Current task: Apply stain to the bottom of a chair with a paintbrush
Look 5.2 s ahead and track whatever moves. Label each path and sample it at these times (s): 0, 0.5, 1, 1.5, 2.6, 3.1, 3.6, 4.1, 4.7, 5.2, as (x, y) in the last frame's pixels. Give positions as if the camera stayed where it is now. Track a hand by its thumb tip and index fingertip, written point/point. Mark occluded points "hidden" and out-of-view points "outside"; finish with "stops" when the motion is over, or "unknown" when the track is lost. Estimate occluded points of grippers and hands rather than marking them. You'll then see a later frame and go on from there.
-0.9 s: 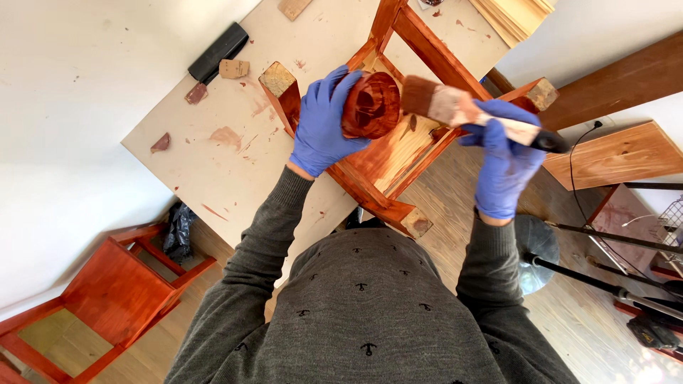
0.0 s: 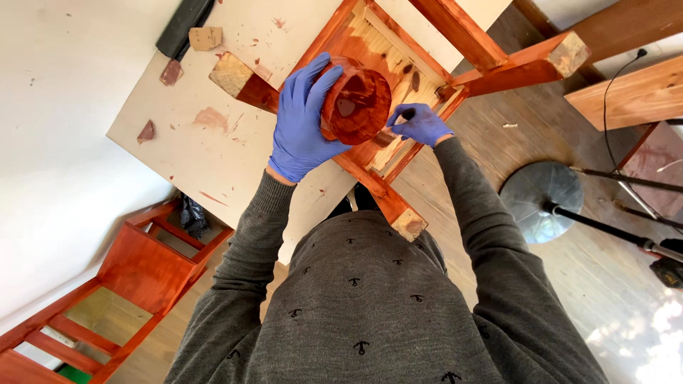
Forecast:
plastic cup of red stain: (354, 103) (356, 103) (355, 103) (354, 101) (353, 103) (365, 97) (364, 93) (365, 95) (360, 95) (348, 96)
wooden-handled paintbrush: (393, 128) (412, 97) (395, 132) (413, 106) (407, 119) (389, 150) (391, 155) (392, 157) (412, 118) (418, 80)
left hand: (367, 132)/(338, 69) (366, 131)/(340, 68) (365, 131)/(336, 67) (364, 131)/(338, 66) (367, 129)/(336, 68) (376, 128)/(354, 63) (377, 128)/(353, 61) (375, 127)/(352, 62) (372, 125)/(347, 60) (360, 127)/(333, 61)
right hand: (387, 126)/(391, 127) (413, 98)/(410, 100) (393, 133)/(392, 135) (414, 108)/(414, 101) (425, 120)/(420, 123) (406, 137)/(404, 135) (409, 146)/(407, 151) (403, 148)/(410, 151) (416, 113)/(415, 117) (410, 84)/(436, 99)

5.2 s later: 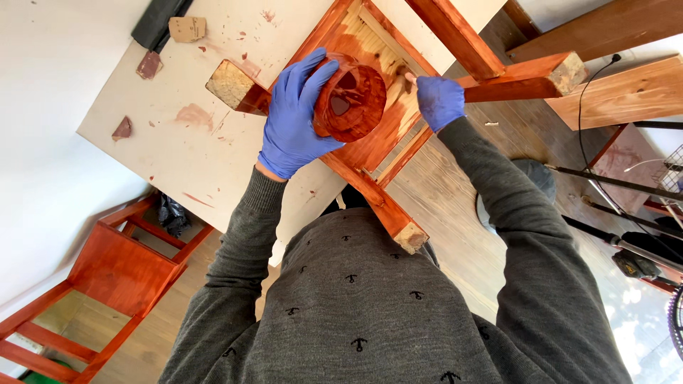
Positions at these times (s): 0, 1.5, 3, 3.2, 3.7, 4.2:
plastic cup of red stain: (349, 99) (345, 106) (457, 286) (549, 307) (591, 175) (611, 71)
wooden-handled paintbrush: (411, 78) (375, 139) (528, 162) (594, 173) (682, 162) outside
left hand: (360, 130)/(334, 62) (353, 134)/(329, 69) (465, 326)/(443, 243) (554, 338)/(544, 265) (583, 207)/(587, 146) (612, 108)/(603, 45)
right hand: (402, 81)/(428, 98) (384, 135)/(384, 134) (550, 201)/(536, 182) (626, 211)/(604, 194) (680, 196)/(664, 181) outside

